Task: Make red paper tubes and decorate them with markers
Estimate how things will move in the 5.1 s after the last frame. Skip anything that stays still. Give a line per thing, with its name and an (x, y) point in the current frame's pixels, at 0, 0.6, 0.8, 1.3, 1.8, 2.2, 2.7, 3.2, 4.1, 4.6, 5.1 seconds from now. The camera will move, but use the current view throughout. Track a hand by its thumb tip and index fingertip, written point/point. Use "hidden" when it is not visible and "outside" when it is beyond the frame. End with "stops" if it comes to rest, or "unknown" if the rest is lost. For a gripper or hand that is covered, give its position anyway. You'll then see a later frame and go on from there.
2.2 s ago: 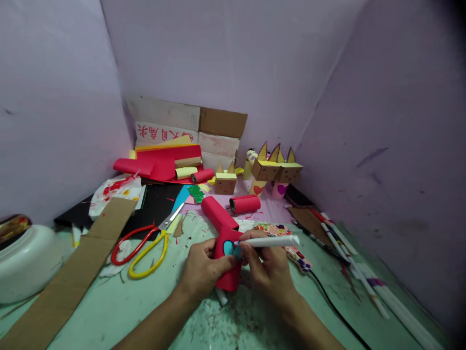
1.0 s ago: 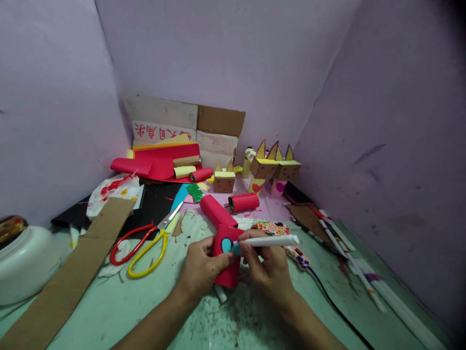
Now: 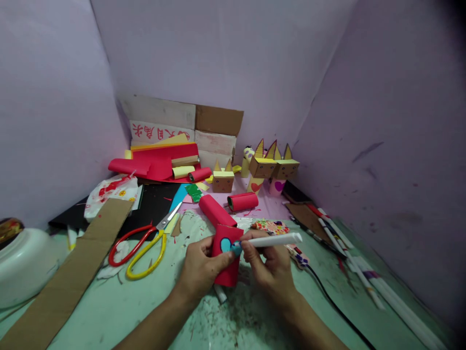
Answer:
red paper tube with heart drawing: (226, 257) (226, 257) (226, 256) (226, 256) (226, 253) (230, 258) (227, 274) stops
blue paper heart template: (230, 247) (231, 247) (231, 248) (230, 246) (229, 245) (232, 249) (226, 266) (229, 265) stops
white marker with blue tip: (270, 240) (269, 237) (270, 237) (274, 235) (259, 247) (265, 249) (258, 255) (266, 257) (270, 288) stops
left hand: (239, 253)/(233, 249) (238, 253)/(233, 247) (237, 253)/(233, 248) (235, 251)/(230, 249) (236, 249)/(230, 243) (242, 258)/(233, 236) (232, 262)/(234, 245) (229, 258)/(238, 240) (230, 258)/(239, 243) (229, 259)/(238, 241) (229, 259)/(237, 239)
right hand: (244, 242)/(240, 245) (244, 241)/(241, 243) (247, 238)/(243, 240) (249, 235)/(246, 238) (232, 249)/(238, 232) (236, 248)/(240, 236) (229, 265)/(235, 247) (237, 253)/(244, 239) (235, 280)/(224, 279) (235, 281)/(224, 280) (234, 279)/(226, 284)

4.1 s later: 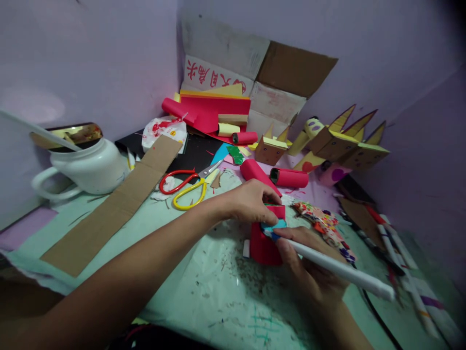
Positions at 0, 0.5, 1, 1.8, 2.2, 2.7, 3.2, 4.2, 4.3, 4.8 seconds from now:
white marker with blue tip: (329, 263) (326, 264) (327, 262) (327, 261) (331, 260) (332, 254) (373, 258) (313, 246) (313, 246) (371, 256)
left hand: (274, 222)/(285, 212) (272, 222)/(283, 210) (272, 222)/(282, 208) (272, 223)/(281, 206) (276, 223)/(281, 206) (276, 224)/(282, 206) (276, 224)/(282, 205) (279, 228)/(284, 205) (280, 228)/(283, 203) (280, 228)/(280, 197)
right hand: (278, 241)/(271, 236) (278, 242)/(270, 238) (278, 240)/(271, 241) (283, 241)/(277, 245) (287, 242)/(280, 246) (294, 241)/(286, 249) (320, 234)/(312, 234) (282, 235)/(282, 215) (283, 235)/(283, 216) (326, 229)/(316, 231)

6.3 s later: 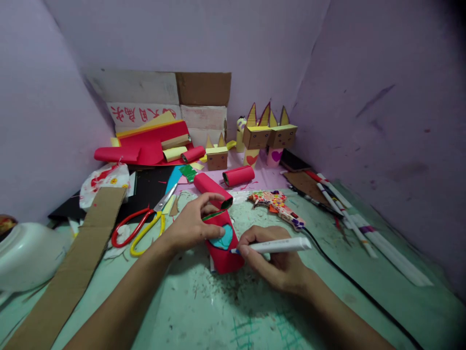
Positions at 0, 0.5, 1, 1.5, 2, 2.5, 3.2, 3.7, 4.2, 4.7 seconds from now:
white marker with blue tip: (272, 247) (269, 245) (272, 239) (274, 235) (255, 234) (255, 233) (253, 234) (294, 234) (279, 240) (274, 240)
left hand: (226, 234)/(225, 203) (225, 234)/(226, 203) (227, 235)/(225, 204) (227, 235)/(225, 204) (224, 232)/(217, 196) (232, 239)/(226, 203) (229, 235)/(226, 205) (224, 229)/(220, 199) (225, 232)/(225, 200) (225, 232)/(225, 200)
right hand: (242, 247)/(242, 259) (239, 247)/(239, 257) (242, 240)/(241, 250) (246, 235)/(244, 245) (231, 258)/(228, 226) (228, 250)/(231, 225) (225, 246)/(230, 224) (257, 226)/(248, 223) (246, 233)/(245, 233) (240, 234)/(239, 233)

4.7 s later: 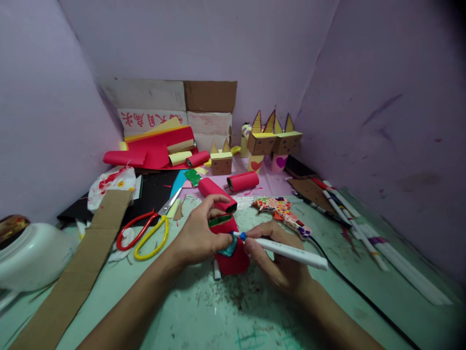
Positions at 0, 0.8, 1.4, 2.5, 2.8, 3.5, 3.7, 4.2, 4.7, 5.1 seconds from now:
red paper tube with heart drawing: (229, 246) (228, 245) (228, 245) (228, 246) (247, 216) (246, 215) (255, 206) (242, 214) (213, 206) (178, 197)
blue paper heart template: (229, 246) (226, 244) (226, 244) (225, 243) (245, 210) (230, 218) (224, 226) (211, 246) stops
white marker with blue tip: (281, 249) (285, 250) (283, 250) (263, 242) (285, 225) (282, 228) (293, 223) (281, 225) (277, 225) (244, 270)
left hand: (230, 239)/(231, 206) (230, 237)/(227, 205) (231, 235)/(227, 204) (232, 237)/(225, 199) (210, 206)/(206, 186) (214, 223)/(211, 223) unknown
right hand: (246, 241)/(244, 240) (251, 237)/(250, 241) (251, 242)/(253, 249) (244, 262)/(233, 233) (256, 226)/(248, 208) (254, 225)/(253, 208) (270, 207)/(247, 206) (255, 222)/(235, 210) (250, 225)/(253, 212) (219, 268)/(222, 253)

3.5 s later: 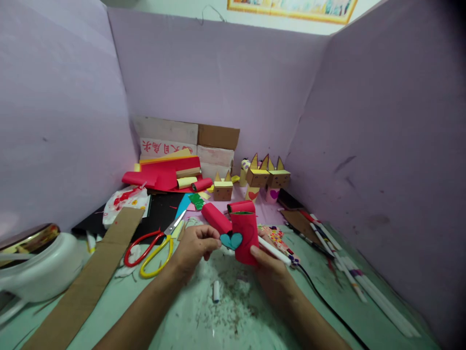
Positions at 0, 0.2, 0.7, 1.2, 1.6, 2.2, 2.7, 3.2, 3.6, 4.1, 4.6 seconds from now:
red paper tube with heart drawing: (245, 238) (253, 231) (243, 237) (222, 227) (190, 219) (196, 223) (193, 220) (206, 230) (218, 239) (220, 246) (218, 244)
blue paper heart template: (231, 241) (226, 248) (213, 267) (213, 267) (213, 267) (213, 267) (209, 266) (285, 254) (339, 246) stops
white marker with blue tip: (275, 252) (282, 248) (273, 248) (270, 249) (242, 291) (240, 299) (221, 280) (353, 250) (293, 236) (252, 261) (282, 240)
right hand: (252, 247)/(251, 233) (265, 233)/(247, 231) (253, 243)/(237, 233) (249, 247)/(251, 237) (219, 289)/(223, 273) (222, 286)/(224, 277) (220, 275)/(210, 263) (344, 248)/(337, 238) (269, 236)/(276, 226) (225, 260)/(240, 244) (260, 230)/(249, 228)

